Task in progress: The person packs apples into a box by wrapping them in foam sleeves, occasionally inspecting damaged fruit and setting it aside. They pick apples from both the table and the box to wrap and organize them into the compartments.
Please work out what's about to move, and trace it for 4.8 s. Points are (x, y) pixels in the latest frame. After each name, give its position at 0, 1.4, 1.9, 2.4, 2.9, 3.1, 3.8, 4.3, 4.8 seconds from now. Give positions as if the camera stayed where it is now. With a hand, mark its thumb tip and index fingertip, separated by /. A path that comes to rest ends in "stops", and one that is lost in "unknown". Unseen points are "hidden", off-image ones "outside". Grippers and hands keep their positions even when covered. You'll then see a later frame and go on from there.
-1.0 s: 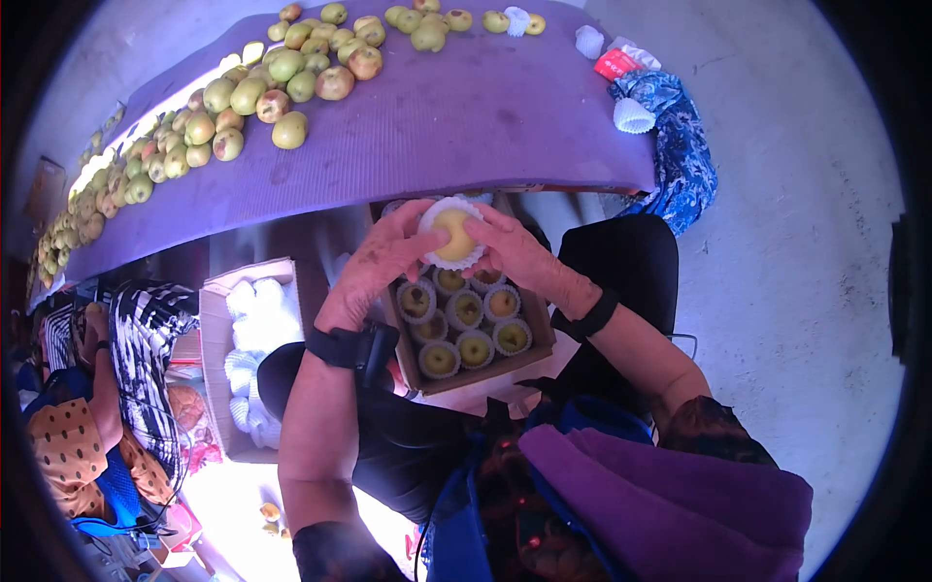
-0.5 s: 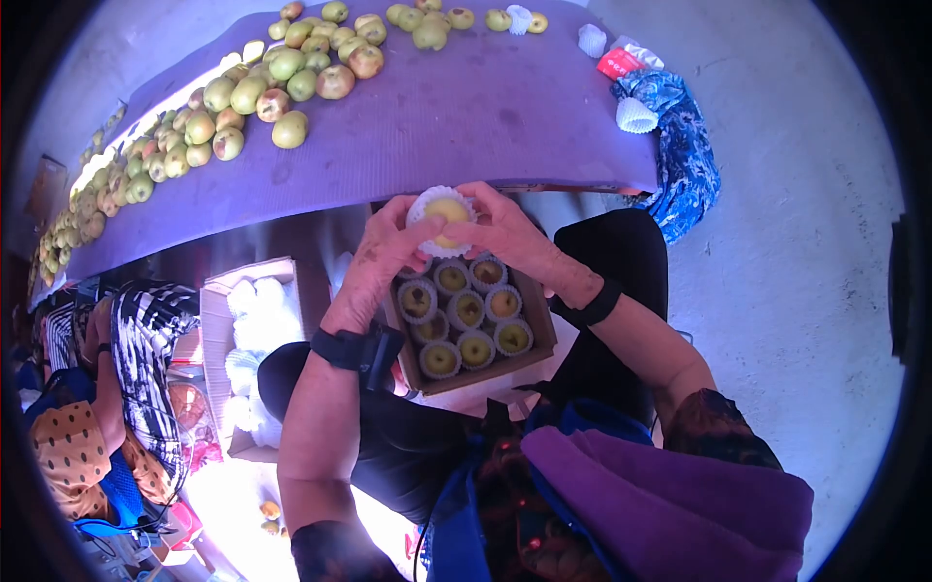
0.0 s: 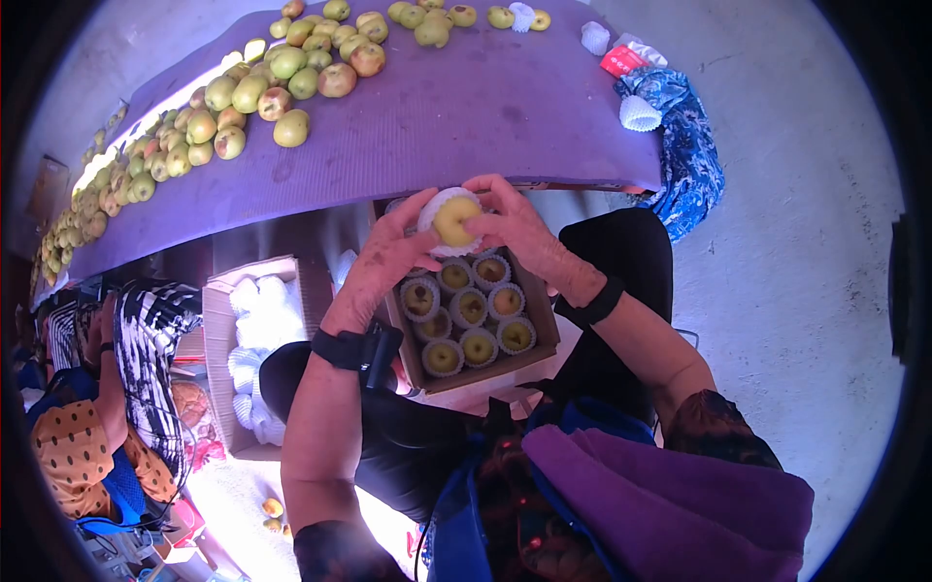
yellow apple in white foam sleeve: (454, 221) (438, 223) (433, 217) (420, 200) (485, 227) (471, 229) (445, 205) stops
left hand: (438, 232)/(442, 197) (446, 225)/(431, 194) (439, 214)/(430, 190) (440, 183)/(427, 164) (405, 172)/(382, 153) (400, 176)/(380, 156) (405, 190)/(398, 172) (413, 196)/(405, 178) (433, 194)/(415, 181)
right hand: (468, 225)/(464, 186) (470, 236)/(457, 207) (448, 229)/(441, 190) (443, 188)/(437, 171) (502, 219)/(494, 208) (480, 228)/(475, 226) (446, 205)/(453, 205) (443, 197)/(448, 196) (440, 198)/(447, 196)

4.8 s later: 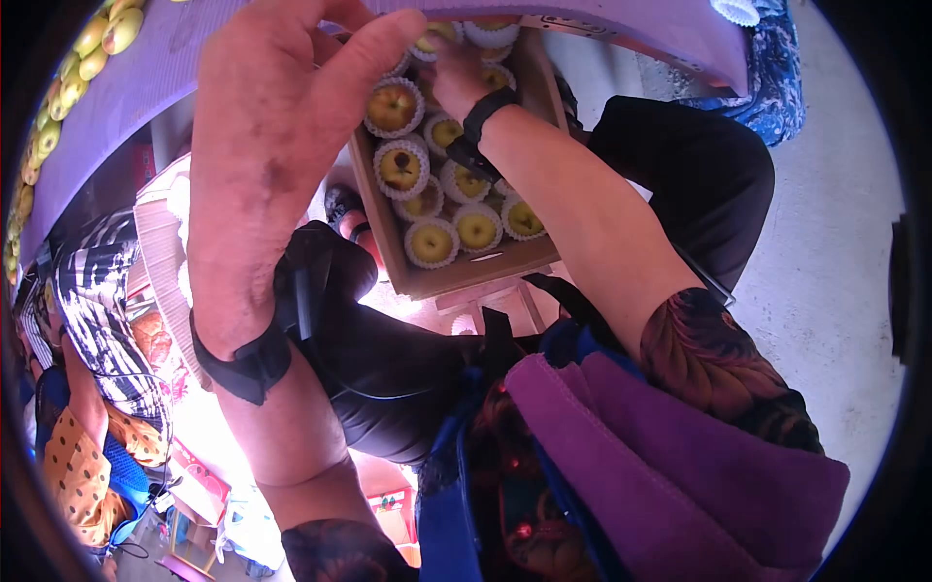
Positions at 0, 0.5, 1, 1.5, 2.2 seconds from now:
left hand: (431, 16)/outside (395, 14)/outside (338, 3)/outside (352, 45)/(325, 20) (307, 15)/(289, 1)
right hand: (433, 33)/(442, 31) (432, 46)/(442, 46) (481, 133)/(480, 124) (453, 172)/(443, 159) (447, 189)/(436, 176)

